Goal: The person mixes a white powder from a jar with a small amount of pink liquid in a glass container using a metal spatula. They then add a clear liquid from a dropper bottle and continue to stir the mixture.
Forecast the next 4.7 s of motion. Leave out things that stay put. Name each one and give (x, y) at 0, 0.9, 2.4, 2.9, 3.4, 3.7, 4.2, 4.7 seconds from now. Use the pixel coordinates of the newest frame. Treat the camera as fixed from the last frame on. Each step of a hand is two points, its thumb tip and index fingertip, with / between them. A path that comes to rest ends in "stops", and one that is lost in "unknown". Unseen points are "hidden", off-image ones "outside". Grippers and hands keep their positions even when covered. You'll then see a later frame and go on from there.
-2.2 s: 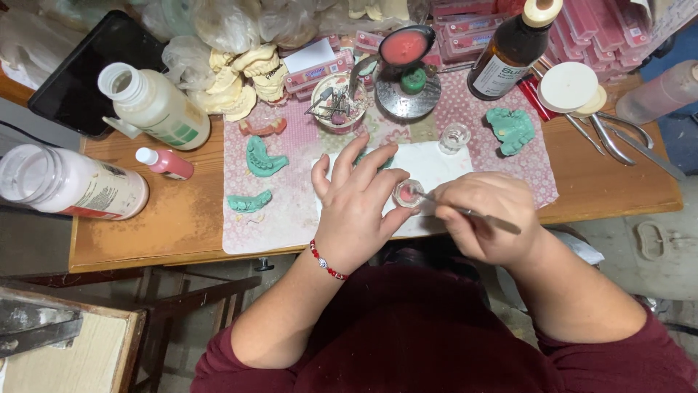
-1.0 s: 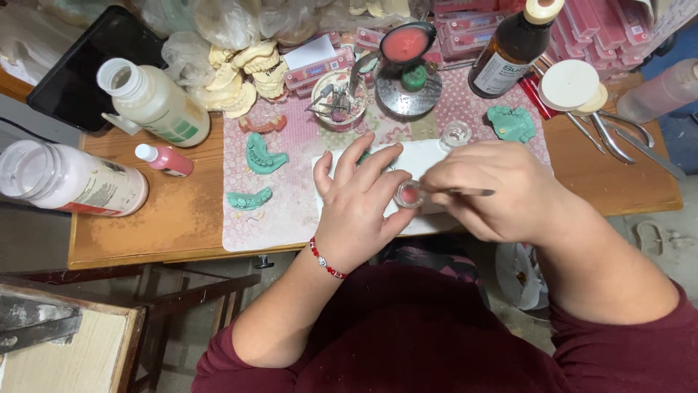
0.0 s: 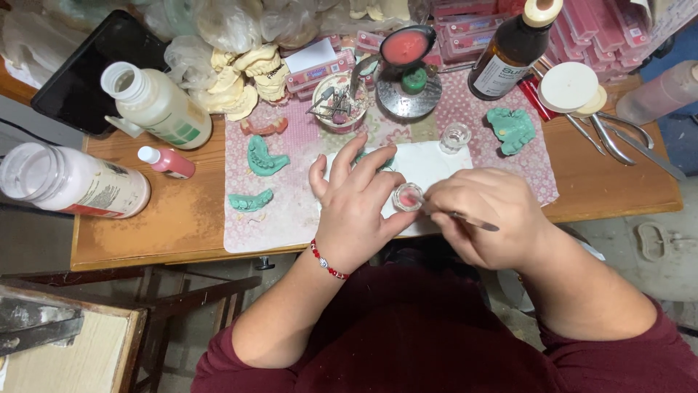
metal spatula: (456, 215) (456, 207) (453, 215) (459, 208) (458, 209) (470, 205) (446, 202) (473, 208)
right hand: (436, 214)/(429, 205) (435, 207)/(425, 204) (433, 219)/(439, 210) (438, 208)/(427, 203) (440, 210)/(430, 204) (448, 206)/(442, 200) (430, 203)/(437, 197) (437, 200)/(442, 202)

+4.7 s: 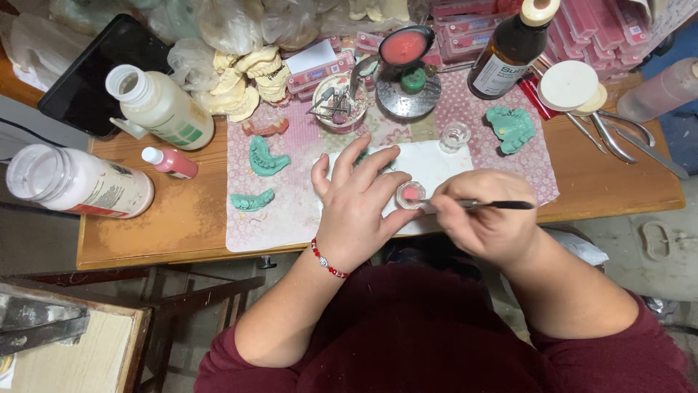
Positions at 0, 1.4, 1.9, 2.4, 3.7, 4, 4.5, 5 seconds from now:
metal spatula: (473, 204) (486, 218) (504, 196) (575, 207) (364, 232) (372, 229) (392, 243) (538, 175)
left hand: (422, 206)/(406, 184) (424, 204)/(401, 180) (418, 204)/(402, 178) (414, 202)/(411, 169) (365, 248)/(350, 204) (358, 244)/(347, 201) (353, 247)/(348, 203) (339, 260)/(317, 235)
right hand: (437, 197)/(443, 199) (476, 225)/(470, 215) (492, 200)/(497, 194) (559, 203)/(551, 188) (376, 245)/(367, 225) (383, 249)/(377, 233) (412, 268)/(403, 251) (536, 201)/(533, 197)

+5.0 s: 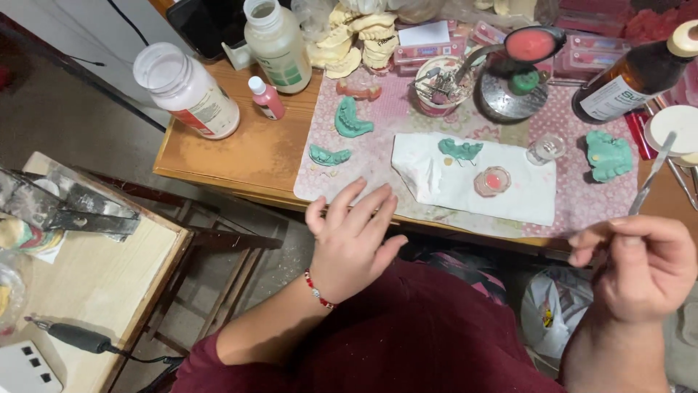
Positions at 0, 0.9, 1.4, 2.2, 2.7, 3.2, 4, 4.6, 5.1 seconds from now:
metal spatula: (636, 207) (619, 209) (638, 214) (640, 214) (632, 206) (570, 187) (565, 178) (545, 187) (554, 179)
small glass cup of pink mixture: (492, 181) (492, 181) (492, 181) (492, 181) (492, 181) (492, 181) (518, 188) (504, 188) (502, 184)
left hand: (407, 232)/(393, 202) (267, 155)/(267, 149) (281, 125)/(281, 116) (293, 127)/(295, 127) stops
right hand: (625, 232)/(621, 228) (646, 243)/(626, 219) (649, 231)/(616, 233) (663, 210)/(640, 201) (653, 204)/(636, 199) (514, 214)/(547, 211) (504, 196)/(548, 190) (504, 203)/(533, 194) (495, 212)/(541, 194)

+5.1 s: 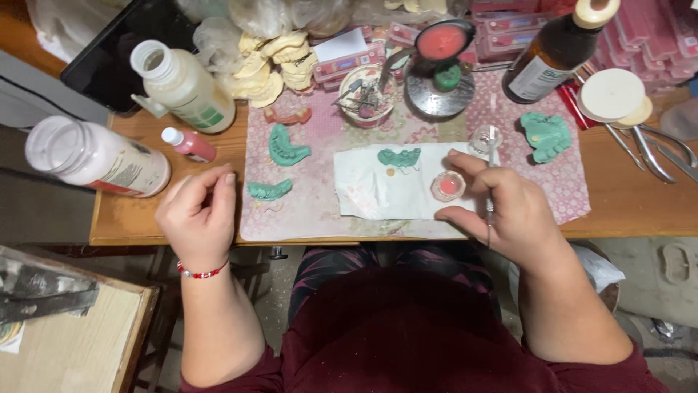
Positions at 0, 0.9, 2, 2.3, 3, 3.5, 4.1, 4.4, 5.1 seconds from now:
metal spatula: (490, 175) (535, 179) (533, 188) (535, 188) (533, 189) (530, 193) (528, 199) stops
left hand: (224, 171)/(227, 171) (221, 175)/(223, 173) (223, 173)/(221, 169) (210, 177)/(216, 167) (194, 176)/(207, 170) (201, 170)/(211, 187) (211, 167)/(200, 159) stops
right hand: (442, 217)/(480, 192) (528, 185)/(520, 163) (516, 186)/(513, 170) (517, 186)/(512, 170) (516, 186)/(511, 172) (509, 187)/(504, 172) (508, 191)/(500, 177) stops

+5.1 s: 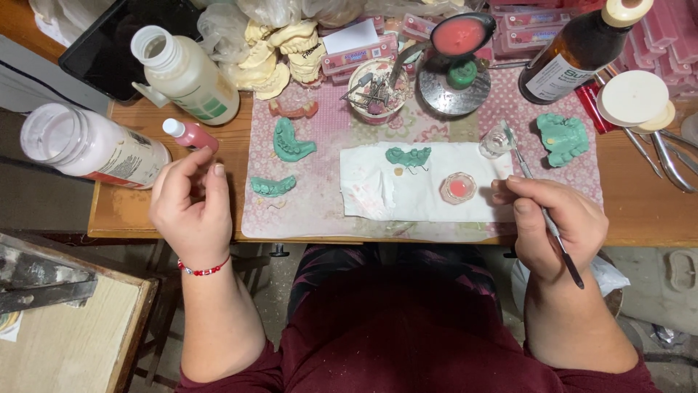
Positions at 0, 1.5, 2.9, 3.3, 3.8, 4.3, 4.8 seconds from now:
metal spatula: (542, 205) (541, 205) (541, 204) (544, 207) (544, 208) (548, 207) (466, 267)
right hand: (523, 198)/(513, 184) (524, 199)/(512, 185) (524, 199)/(513, 184) (527, 199)/(515, 183) (529, 204)/(517, 181) (536, 207)/(523, 177) (453, 283)/(438, 241)

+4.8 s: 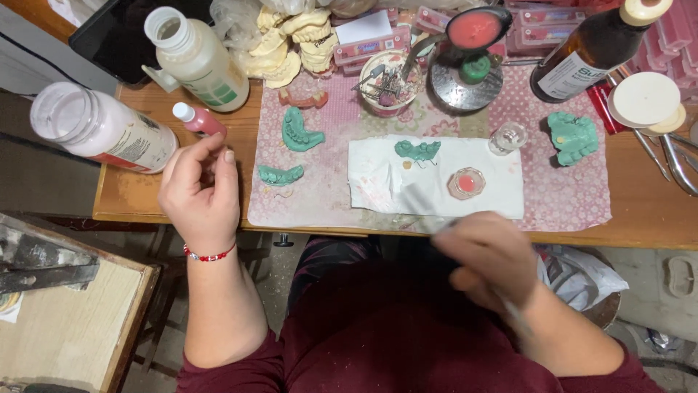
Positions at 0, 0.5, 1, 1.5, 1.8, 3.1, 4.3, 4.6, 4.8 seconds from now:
metal spatula: (471, 262) (453, 268) (456, 314) (501, 250) (454, 234) stops
left hand: (225, 148)/(220, 137) (238, 177)/(242, 171) (372, 299)/(349, 292) (364, 262)/(349, 258) (370, 224)/(370, 211) (375, 196)/(374, 198) (287, 279)/(292, 278) (229, 290)/(228, 298) (246, 274)/(245, 273)
right hand: (457, 278)/(443, 235) (442, 279)/(425, 251) (456, 323)/(426, 315) (495, 266)/(477, 239) (440, 266)/(439, 245) (428, 253)/(439, 241) (427, 253)/(441, 244) stops

